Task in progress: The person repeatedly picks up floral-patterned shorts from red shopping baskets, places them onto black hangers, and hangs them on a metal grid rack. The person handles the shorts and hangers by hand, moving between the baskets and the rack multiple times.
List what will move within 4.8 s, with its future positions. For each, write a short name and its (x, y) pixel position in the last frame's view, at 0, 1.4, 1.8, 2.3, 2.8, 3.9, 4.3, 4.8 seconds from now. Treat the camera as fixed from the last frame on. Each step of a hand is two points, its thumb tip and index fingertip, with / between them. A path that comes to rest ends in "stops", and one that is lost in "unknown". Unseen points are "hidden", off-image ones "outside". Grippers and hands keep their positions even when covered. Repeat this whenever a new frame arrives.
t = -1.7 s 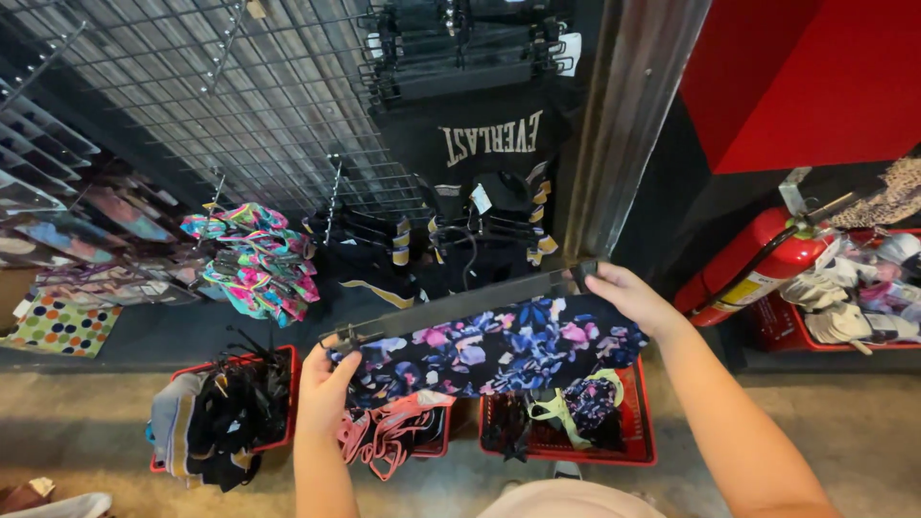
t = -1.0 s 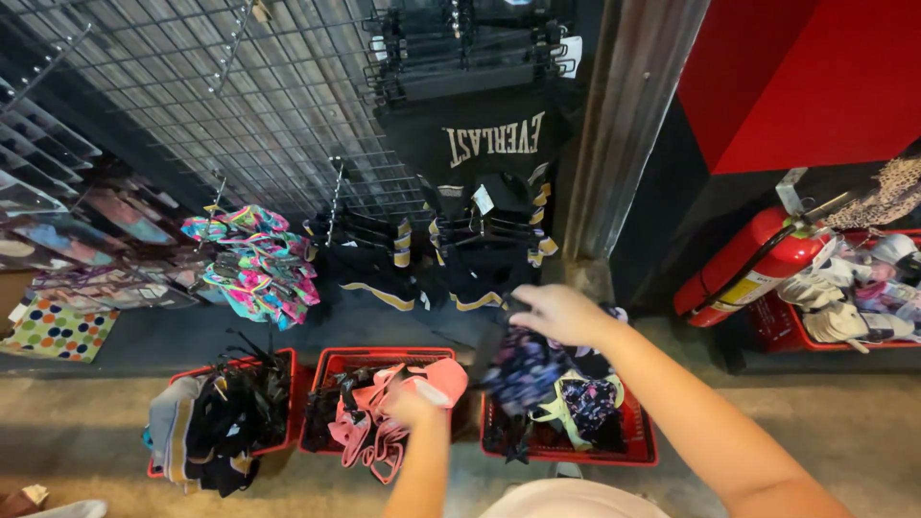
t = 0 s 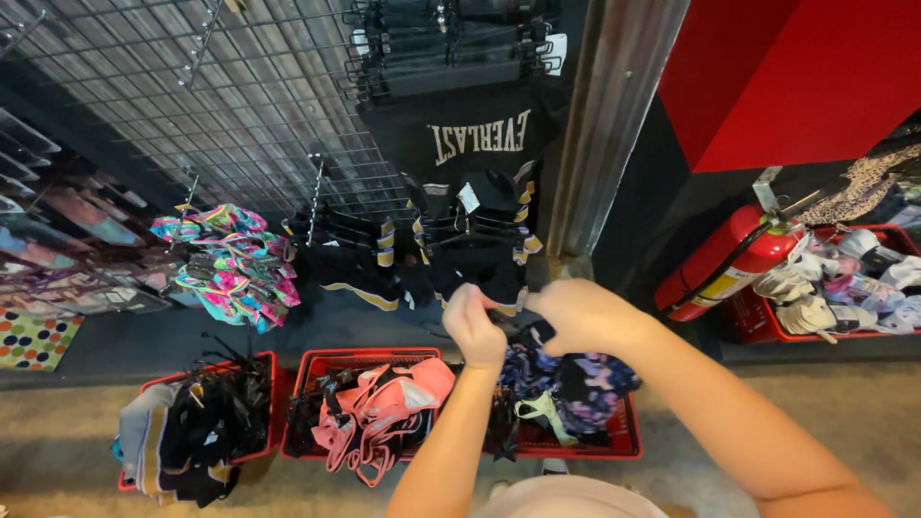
dark floral garment: (568, 381) (579, 393) (567, 375) (578, 335) (545, 335) (496, 354) (472, 388) (466, 360)
black clip hanger: (515, 331) (525, 327) (520, 321) (513, 304) (533, 295) (484, 316) (474, 328) (469, 319)
left hand: (472, 284)/(493, 316) (505, 277)/(522, 309) (498, 290)/(500, 273) (460, 350)/(447, 343) (428, 331)/(426, 318) (395, 338)/(397, 313) (391, 348)/(395, 323) (368, 341)/(370, 317)
right hand: (548, 348)/(535, 308) (532, 351)/(526, 299) (538, 327)/(529, 285) (595, 288)/(586, 258) (654, 292)/(644, 264) (558, 326)/(551, 292) (507, 338)/(532, 321) (531, 315)/(539, 308)

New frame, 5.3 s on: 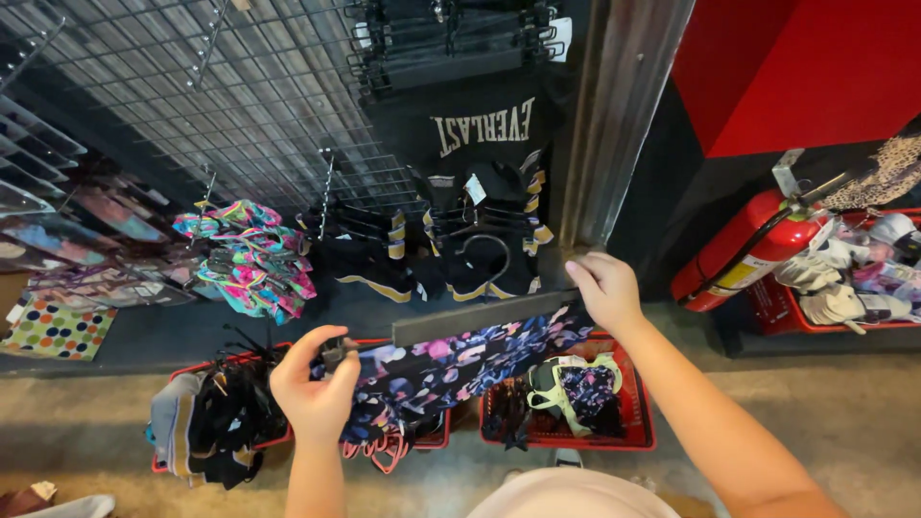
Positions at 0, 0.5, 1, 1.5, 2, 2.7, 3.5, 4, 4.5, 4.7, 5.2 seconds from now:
dark floral garment: (468, 363) (495, 360) (503, 390) (455, 384) (463, 381) (550, 396) (573, 390) (569, 386) (580, 396) (580, 398) (571, 395)
black clip hanger: (468, 319) (481, 330) (445, 357) (433, 350) (427, 344) (465, 368) (524, 340) (530, 345) (534, 348) (535, 348) (536, 333)
left hand: (349, 361)/(340, 333) (408, 337)/(386, 311) (553, 310)/(538, 303) (554, 317)/(537, 322) (547, 316)/(538, 325) (531, 319)/(528, 326) (500, 294)/(511, 326) (501, 293)/(513, 333) (507, 300)/(521, 336) (508, 300)/(523, 337) (517, 288)/(530, 316)
right hand: (571, 269)/(577, 281) (566, 264)/(574, 291) (557, 279)/(552, 296) (557, 339)/(548, 311) (562, 339)/(550, 315) (535, 354)/(538, 332) (556, 361)/(556, 330) (557, 362)/(555, 342) (556, 361)/(558, 340) (555, 364)/(555, 344) (533, 354)/(534, 309)

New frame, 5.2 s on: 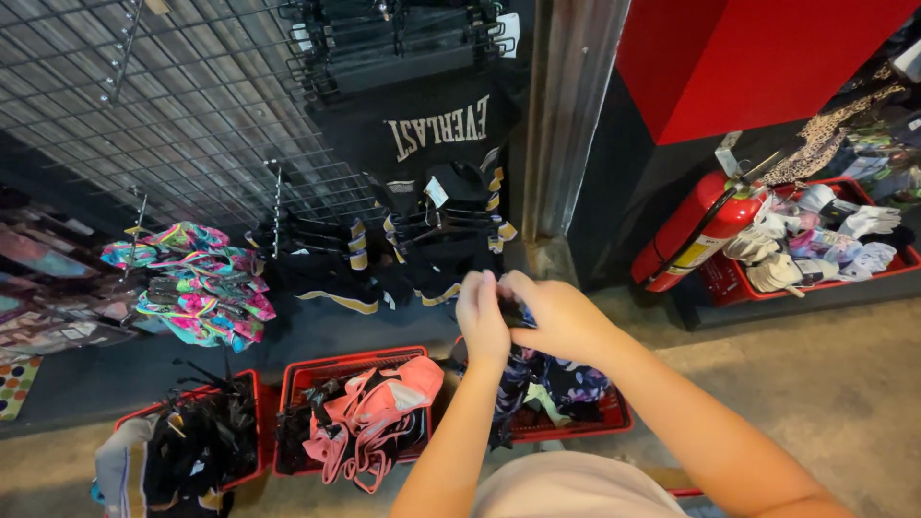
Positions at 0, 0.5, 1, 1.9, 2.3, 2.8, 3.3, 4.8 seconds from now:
dark floral garment: (547, 374) (557, 318) (557, 247) (445, 130) outside outside outside outside
black clip hanger: (508, 317) (498, 292) (533, 185) (413, 20) outside outside outside outside
left hand: (487, 275)/(501, 302) (418, 322)/(400, 317) (384, 263)/(387, 249) (211, 128)/(205, 107) outside outside outside (194, 155)/(180, 141)
right hand: (507, 337)/(505, 293) (569, 273)/(564, 228) (701, 163)/(695, 120) outside outside outside outside outside

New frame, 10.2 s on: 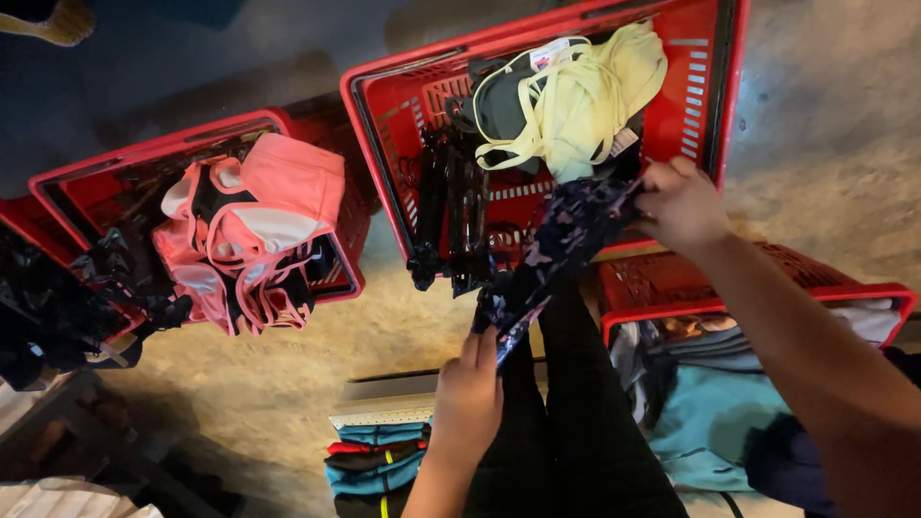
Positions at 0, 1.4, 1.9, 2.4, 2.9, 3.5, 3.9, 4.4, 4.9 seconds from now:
dark floral garment: (561, 245) (559, 233) (563, 238) (570, 262) (492, 190) hidden hidden hidden hidden
black clip hanger: (468, 209) (468, 209) (474, 204) (495, 255) hidden hidden hidden hidden hidden
left hand: (497, 380)/(495, 329) (472, 237)/(461, 242) (475, 251)/(466, 257) (475, 309)/(460, 316) (210, 443)/(219, 393) unknown
right hand: (642, 219)/(644, 206) (620, 237)/(646, 220) (619, 237)/(649, 216) (656, 235)/(696, 192) (729, 56)/(705, 4) unknown

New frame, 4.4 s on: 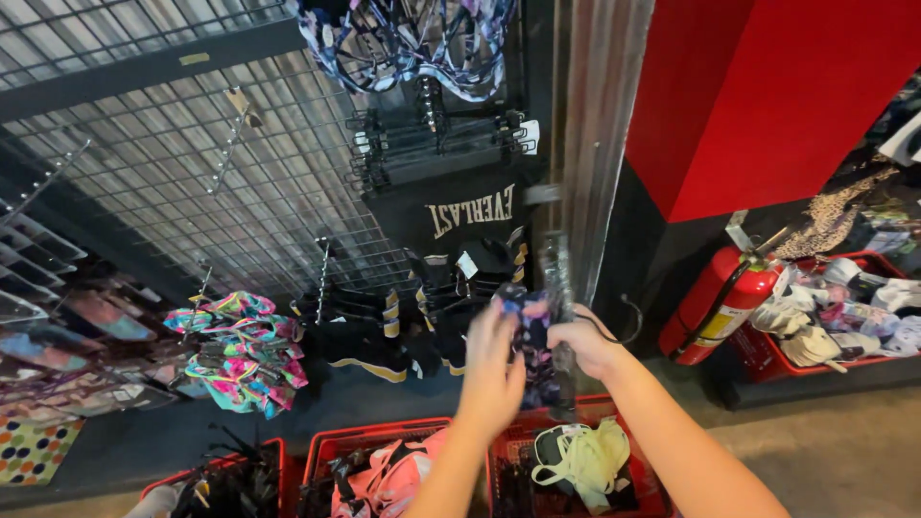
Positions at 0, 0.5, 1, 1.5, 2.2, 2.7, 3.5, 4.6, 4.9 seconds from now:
dark floral garment: (532, 342) (560, 407) (544, 344) (536, 388) (526, 382) (495, 368) (505, 359) (499, 340) (470, 340)
black clip hanger: (557, 309) (556, 294) (572, 291) (565, 293) (547, 314) (527, 335) (608, 294) (627, 276) (602, 280)
left hand: (521, 359)/(519, 323) (550, 328)/(545, 325) (536, 304)/(536, 293) (542, 331)/(550, 310) (536, 332)/(524, 322) (478, 302)/(463, 300) (423, 362)/(401, 350) (400, 308)/(391, 294) (398, 271)/(406, 263)
right hand: (550, 347)/(529, 312) (562, 360)/(554, 340) (541, 323)/(545, 302) (534, 333)/(546, 313) (526, 360)/(530, 340) (548, 394)/(530, 377) (592, 326)/(612, 323) (612, 312)/(616, 305) (591, 303)/(586, 286)

